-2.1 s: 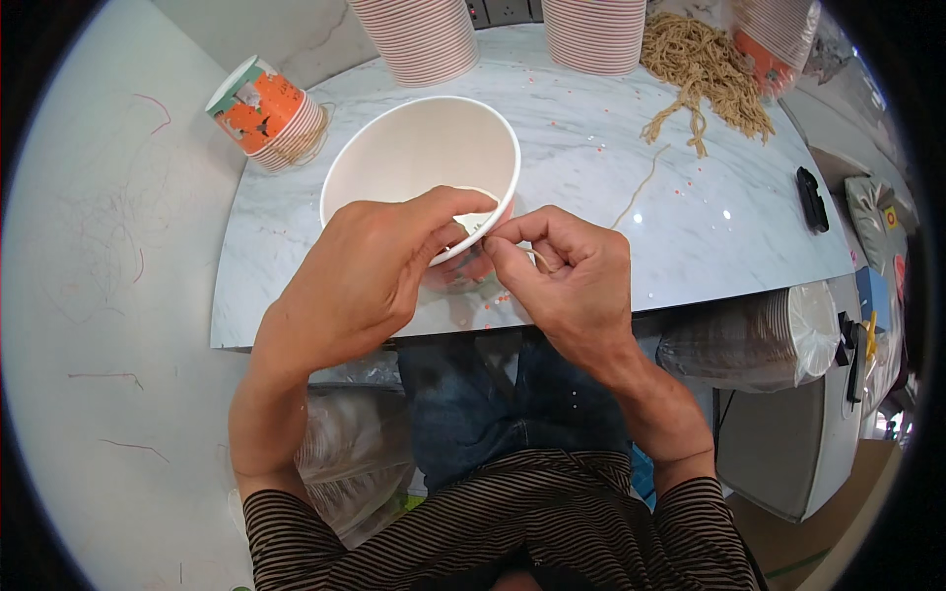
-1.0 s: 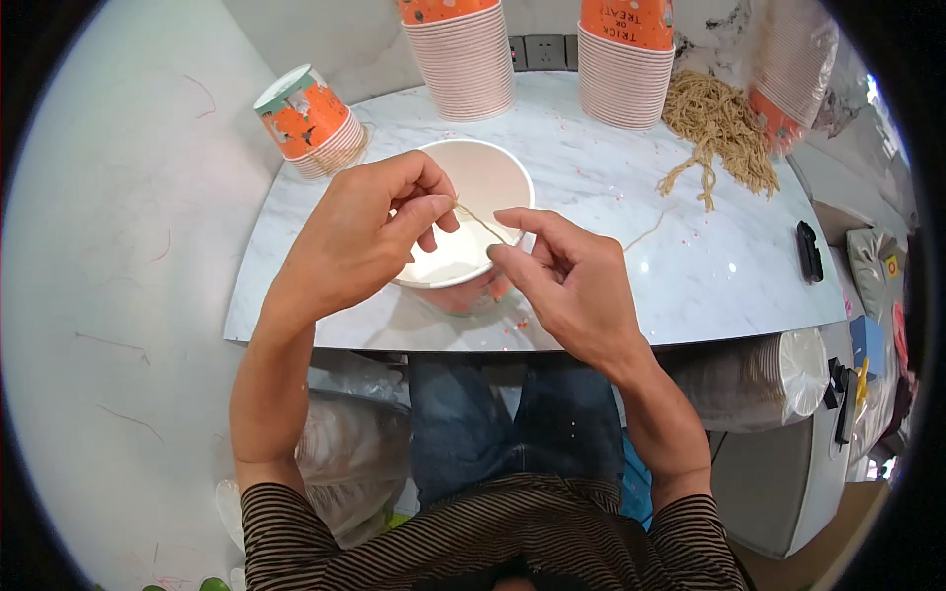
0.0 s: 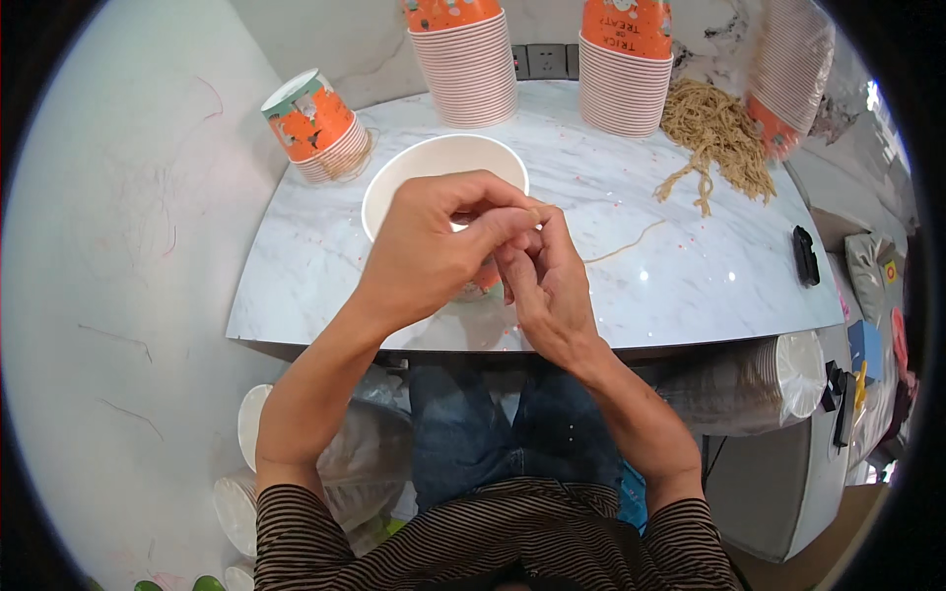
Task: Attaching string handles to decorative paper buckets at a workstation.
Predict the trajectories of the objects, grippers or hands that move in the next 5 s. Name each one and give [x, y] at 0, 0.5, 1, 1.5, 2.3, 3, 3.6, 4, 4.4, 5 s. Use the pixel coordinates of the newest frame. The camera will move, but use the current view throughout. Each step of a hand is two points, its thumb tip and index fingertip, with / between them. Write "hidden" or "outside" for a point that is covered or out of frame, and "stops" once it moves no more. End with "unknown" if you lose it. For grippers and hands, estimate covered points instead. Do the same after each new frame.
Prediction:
orange Halloween paper bucket: [448, 214] [447, 211] [455, 211] [454, 212] [451, 210] [462, 211] [478, 213] [475, 218] [483, 222] [482, 219]
piece of tan twine: [587, 260] [555, 211] [541, 260] [521, 235] [528, 256] [536, 270] [530, 262] [527, 252] [529, 254] [537, 254]
left hand: [519, 216]/[524, 212] [535, 236]/[528, 238] [529, 216]/[518, 228] [506, 243]/[519, 207] [507, 251]/[515, 229] [512, 274]/[532, 246] [518, 252]/[523, 244] [506, 245]/[503, 239] [504, 249]/[501, 247] [523, 243]/[518, 251]
right hand: [508, 246]/[507, 212] [587, 218]/[565, 222] [532, 248]/[533, 238] [520, 260]/[521, 259] [532, 264]/[529, 275] [541, 262]/[533, 275] [528, 263]/[523, 257] [530, 267]/[529, 257] [537, 255]/[535, 242] [539, 264]/[533, 254]

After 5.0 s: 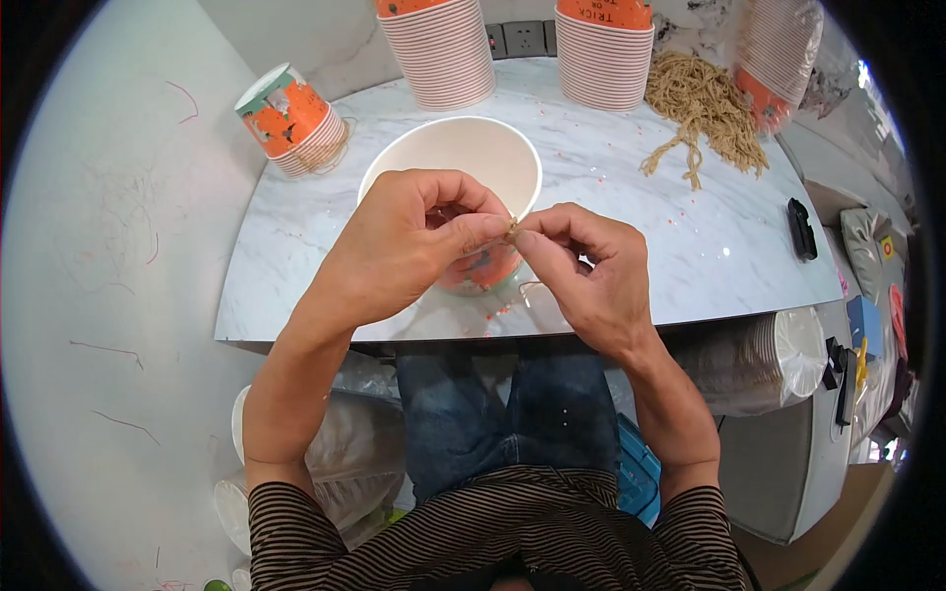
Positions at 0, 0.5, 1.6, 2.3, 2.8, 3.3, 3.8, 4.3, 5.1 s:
orange Halloween paper bucket: [455, 199] [464, 200] [471, 206] [478, 206] [489, 205] [495, 204] [487, 204] [492, 227] [450, 200]
piece of tan twine: [516, 233] [528, 233] [561, 270] [607, 297] [632, 291] [643, 296] [642, 275] [552, 286] [561, 166]
left hand: [499, 223]/[496, 232] [480, 206]/[485, 186] [472, 239]/[485, 221] [553, 291]/[568, 268] [529, 277]/[547, 251] [554, 269]/[566, 255] [505, 235]/[518, 222] [480, 235]/[477, 190] [378, 240]/[387, 226]
right hand: [518, 244]/[512, 233] [543, 239]/[542, 237] [584, 277]/[579, 274] [620, 299]/[614, 298] [665, 304]/[658, 299] [664, 307]/[656, 302] [673, 293]/[662, 302] [574, 294]/[572, 305] [778, 111]/[764, 72]

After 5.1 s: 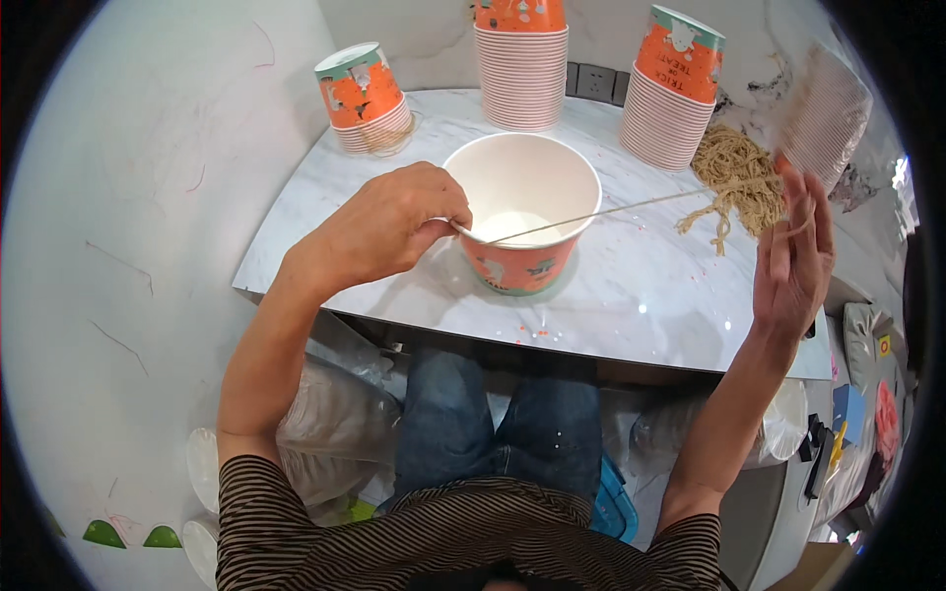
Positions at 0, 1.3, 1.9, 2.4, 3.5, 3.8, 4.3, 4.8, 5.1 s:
orange Halloween paper bucket: [522, 211] [486, 182] [522, 202] [511, 189] [517, 179] [519, 180] [522, 181] [529, 186] [520, 192]
piece of tan twine: [628, 207] [494, 133] [559, 154] [578, 157] [583, 188] [584, 191] [586, 195] [590, 206] [587, 209]
left hand: [445, 229]/[460, 219] [583, 214]/[591, 161] [518, 241]/[534, 214] [485, 241]/[493, 207] [545, 236]/[551, 177] [548, 236]/[556, 178] [549, 240]/[559, 180] [542, 224]/[563, 189] [542, 214]/[565, 208]

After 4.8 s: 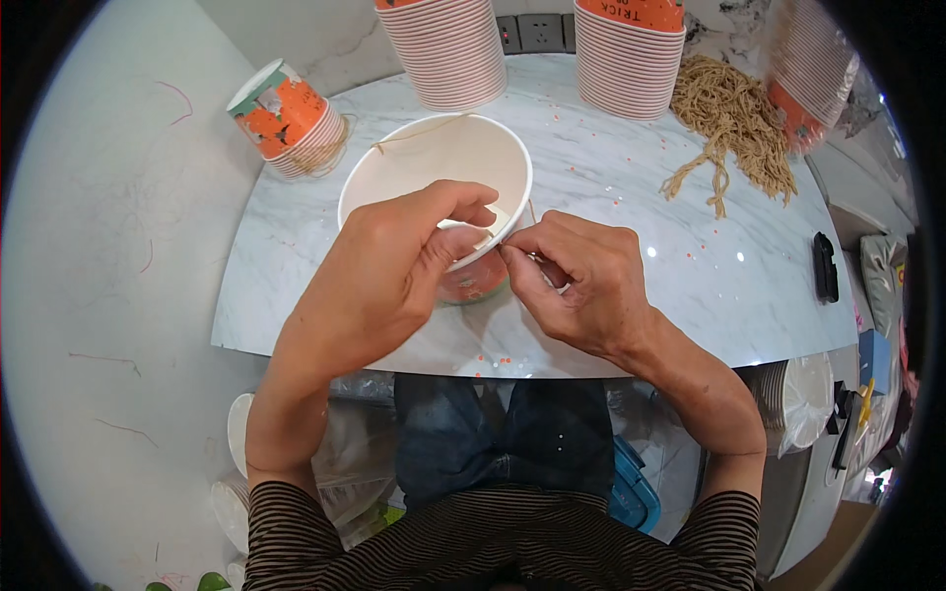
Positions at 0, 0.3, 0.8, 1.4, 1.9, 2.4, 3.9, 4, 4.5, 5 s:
orange Halloween paper bucket: [440, 201] [433, 210] [435, 220] [383, 240] [388, 243] [392, 247] [400, 231] [405, 226] [421, 229] [415, 230]
piece of tan twine: [529, 204] [525, 209] [517, 234] [481, 195] [455, 178] [457, 158] [485, 229] [484, 221] [493, 203] [485, 200]
left hand: [463, 248]/[484, 195] [465, 231]/[495, 216] [438, 208]/[447, 213] [459, 208]/[455, 212] [453, 218]/[460, 220] [473, 246]/[477, 252] [496, 261]/[492, 218] [492, 254]/[490, 221] [474, 238]/[483, 229] [462, 237]/[458, 232]
right hand: [515, 262]/[520, 256] [516, 263]/[517, 256] [523, 250]/[517, 239] [523, 228]/[507, 212] [520, 217]/[474, 237] [524, 202]/[492, 209] [511, 246]/[512, 248] [516, 241]/[511, 244] [498, 245]/[493, 235] [508, 248]/[502, 239]

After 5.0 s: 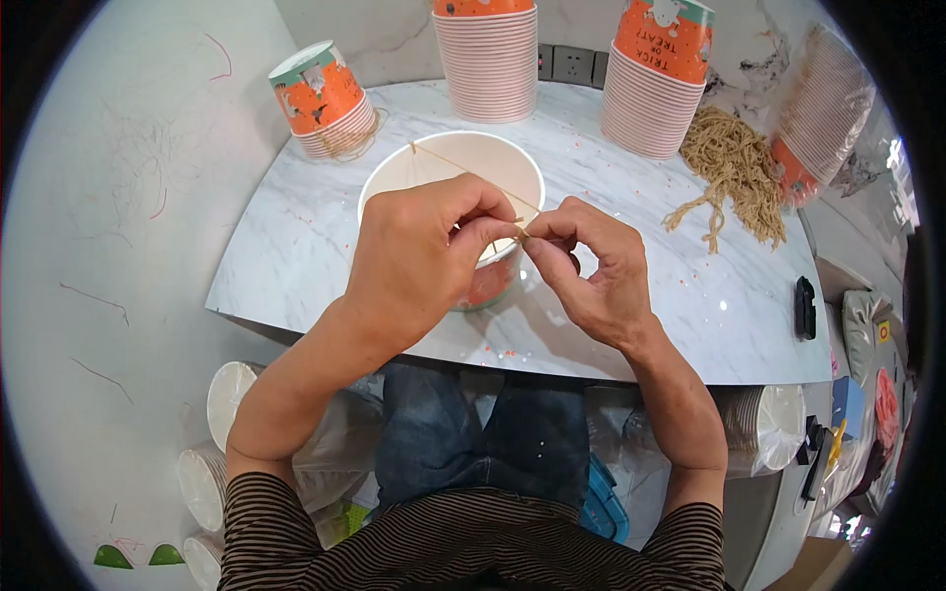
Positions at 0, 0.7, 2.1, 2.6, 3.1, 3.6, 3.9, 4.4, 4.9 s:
orange Halloween paper bucket: [454, 216] [457, 215] [468, 211] [485, 209] [530, 209] [535, 188] [531, 188] [494, 249] [386, 65]
piece of tan twine: [520, 199] [519, 201] [530, 188] [551, 201] [604, 208] [632, 202] [610, 225] [553, 223] [382, 75]
left hand: [496, 229]/[493, 223] [510, 230]/[504, 238] [497, 237]/[503, 231] [526, 237]/[532, 212] [547, 277]/[542, 265] [500, 229]/[511, 224] [507, 229]/[520, 211] [430, 190]/[443, 157] [329, 182]/[326, 175]
right hand: [533, 246]/[529, 236] [531, 247]/[534, 235] [559, 235]/[558, 228] [571, 222]/[568, 221] [596, 262]/[599, 254] [620, 251]/[624, 245] [580, 297]/[552, 275] [572, 315]/[590, 257] [459, 7]/[452, 18]

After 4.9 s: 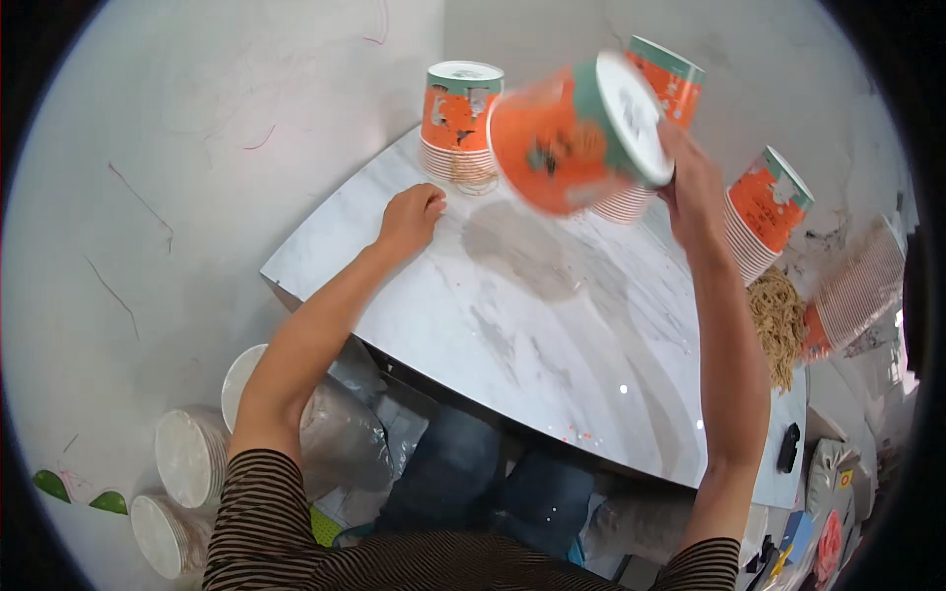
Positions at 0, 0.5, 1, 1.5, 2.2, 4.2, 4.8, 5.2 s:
orange Halloween paper bucket: [576, 136] [480, 81] [479, 89] [472, 96] [470, 112] [482, 103] stops
piece of tan twine: [584, 151] [484, 165] [484, 174] [476, 168] [477, 180] hidden hidden hidden
orange Halloween paper bucket: [662, 84] [662, 84] [662, 84] [662, 84] [662, 84] [771, 66] [762, 229] [683, 275]
orange Halloween paper bucket: hidden hidden hidden hidden hidden [714, 58] [569, 212] [610, 286]
left hand: [449, 204]/[447, 195] [459, 221]/[460, 218] [461, 225]/[462, 221] [457, 226]/[457, 209] [454, 225]/[454, 217] [686, 171]/[667, 139] [527, 192]/[535, 191] [574, 343]/[593, 331]
right hand: [666, 127]/[649, 128] [523, 45]/[525, 54] [520, 49]/[525, 59] [512, 58]/[514, 74] [517, 76]/[511, 111] [827, 48]/[812, 39] [805, 249]/[804, 238] [690, 320]/[704, 286]

